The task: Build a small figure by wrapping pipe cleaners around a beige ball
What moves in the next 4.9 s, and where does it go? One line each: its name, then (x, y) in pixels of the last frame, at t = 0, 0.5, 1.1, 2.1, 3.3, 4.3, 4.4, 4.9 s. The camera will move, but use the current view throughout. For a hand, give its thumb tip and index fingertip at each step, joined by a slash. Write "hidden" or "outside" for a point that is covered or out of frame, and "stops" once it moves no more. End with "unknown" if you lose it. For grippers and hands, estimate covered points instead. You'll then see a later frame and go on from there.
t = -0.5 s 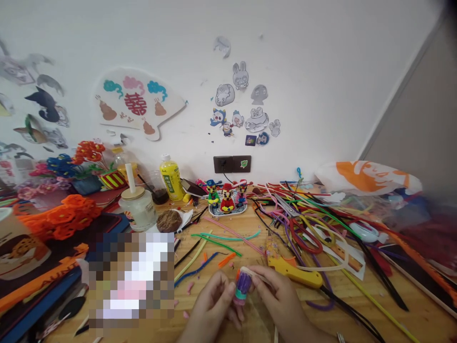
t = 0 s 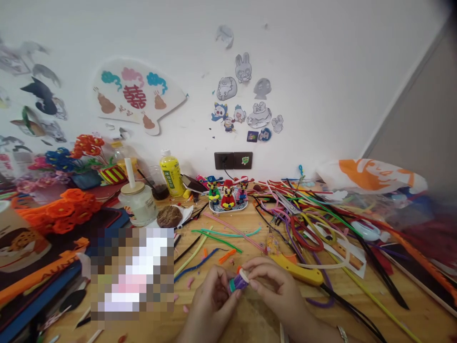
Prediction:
purple and teal pipe cleaner figure with beige head: (239, 281) (238, 280) (238, 279) (240, 282) (239, 294) (239, 300) (239, 300) (239, 291)
left hand: (240, 287)/(227, 291) (237, 287)/(229, 294) (238, 285)/(230, 288) (240, 285)/(242, 269) (243, 286)/(244, 295) (245, 286)/(244, 302) (243, 285)/(244, 296) (242, 283)/(242, 282)
right hand: (250, 281)/(247, 283) (251, 274)/(244, 269) (246, 280)/(236, 267) (253, 282)/(240, 276) (249, 292)/(236, 288) (249, 298)/(237, 300) (250, 298)/(237, 297) (250, 294)/(237, 286)

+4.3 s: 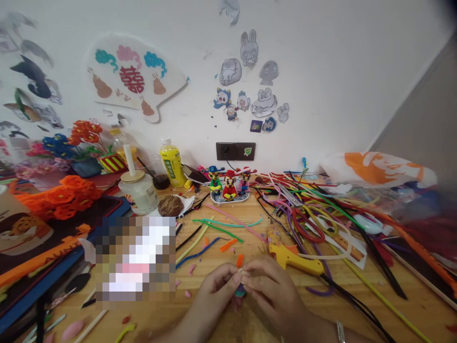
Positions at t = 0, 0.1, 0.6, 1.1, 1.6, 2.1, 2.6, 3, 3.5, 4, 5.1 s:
purple and teal pipe cleaner figure with beige head: (240, 287) (240, 287) (240, 278) (242, 277) (245, 288) (244, 287) (241, 283) (238, 283) (236, 278) (237, 280) (244, 279)
left hand: (246, 274)/(245, 289) (245, 273)/(245, 283) (243, 271)/(243, 270) (241, 276)/(243, 271) (241, 284)/(245, 282) (243, 273)/(248, 278) (242, 273)/(243, 280) (240, 272)/(243, 279) (238, 267)/(241, 273) (239, 269)/(242, 277) (246, 274)/(247, 283)
right hand: (250, 285)/(238, 287) (251, 285)/(238, 284) (251, 281)/(238, 274) (254, 277)/(252, 286) (257, 280)/(252, 278) (254, 280)/(245, 279) (250, 280)/(243, 280) (246, 281)/(240, 280) (245, 288)/(234, 270) (246, 282)/(237, 275) (244, 283)/(242, 280)

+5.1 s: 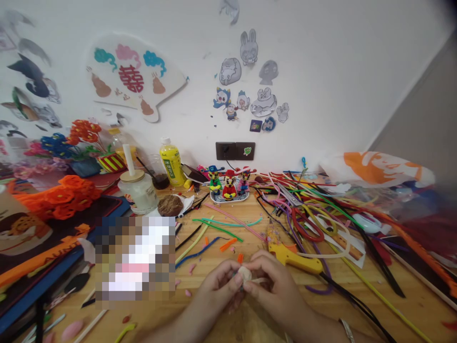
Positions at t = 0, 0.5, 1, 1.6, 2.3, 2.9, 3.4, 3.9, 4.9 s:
purple and teal pipe cleaner figure with beige head: (243, 278) (240, 286) (241, 284) (242, 274) (245, 277) (246, 293) (247, 290) (242, 272) (248, 263)
left hand: (246, 273)/(246, 282) (241, 272)/(247, 287) (238, 271)/(249, 283) (245, 278)/(247, 287) (242, 279)/(247, 290) (243, 281)/(249, 302) (242, 277)/(252, 299) (244, 277)/(249, 285) (230, 256)/(232, 276)
right hand: (244, 282)/(242, 279) (248, 286)/(237, 279) (245, 282)/(240, 276) (250, 281)/(246, 268) (252, 283)/(243, 256) (255, 291)/(244, 274) (256, 288)/(245, 274) (251, 275)/(244, 265) (253, 260)/(251, 254)

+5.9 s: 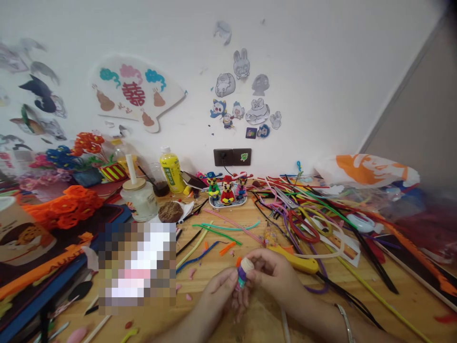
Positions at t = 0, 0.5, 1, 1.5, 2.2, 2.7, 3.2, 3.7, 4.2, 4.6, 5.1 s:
purple and teal pipe cleaner figure with beige head: (243, 272) (241, 270) (242, 270) (242, 282) (245, 282) (243, 275) (248, 270) (248, 275) (249, 273) (248, 274) (249, 279)
left hand: (241, 275)/(248, 292) (239, 276)/(243, 293) (240, 273)/(245, 286) (240, 277)/(253, 293) (244, 280)/(245, 270) (246, 279)/(243, 270) (245, 273)/(244, 269) (248, 277)/(244, 279) (249, 283)/(244, 279) (245, 284)/(246, 282) (246, 289)/(250, 289)
right hand: (244, 274)/(244, 267) (246, 277)/(245, 269) (243, 274)/(241, 270) (249, 276)/(248, 274) (244, 284)/(250, 285) (245, 271)/(245, 271) (245, 273)/(243, 272) (245, 274)/(249, 279) (244, 277)/(249, 272) (244, 273)/(245, 274) (244, 269)/(248, 284)

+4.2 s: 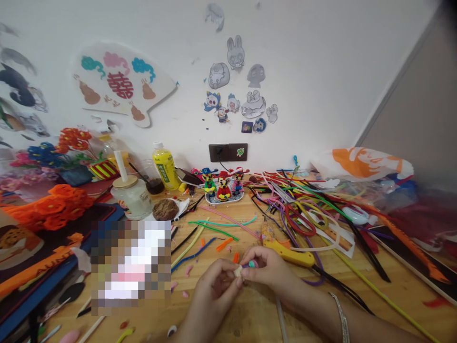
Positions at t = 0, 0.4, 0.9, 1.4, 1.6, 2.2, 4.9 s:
purple and teal pipe cleaner figure with beige head: (246, 269) (244, 270) (246, 275) (246, 276) (245, 274) (246, 278) hidden
left hand: (246, 279)/(241, 275) (242, 280)/(242, 277) (243, 284)/(246, 284) (247, 286)/(244, 281) (248, 281)/(242, 285) (244, 288)/(243, 296) unknown
right hand: (240, 273)/(245, 268) (241, 270)/(241, 270) (240, 265)/(245, 280) (242, 268)/(246, 281) (241, 269)/(247, 280) (241, 273)/(248, 280) (295, 184)/(297, 179)

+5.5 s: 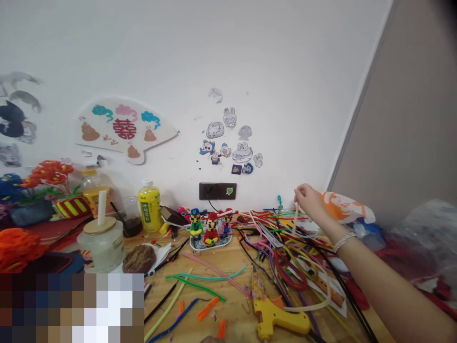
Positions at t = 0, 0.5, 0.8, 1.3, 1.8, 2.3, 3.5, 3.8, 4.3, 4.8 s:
bent beige pipe cleaner: (296, 217) (254, 268) (246, 275) (232, 332) (266, 266) (261, 274) (252, 283) (254, 278) stops
right hand: (295, 191)/(293, 194) (257, 251)/(259, 250) (249, 279)/(246, 278) (240, 325)/(234, 337) (238, 336)/outside outside outside outside/(215, 335) outside outside

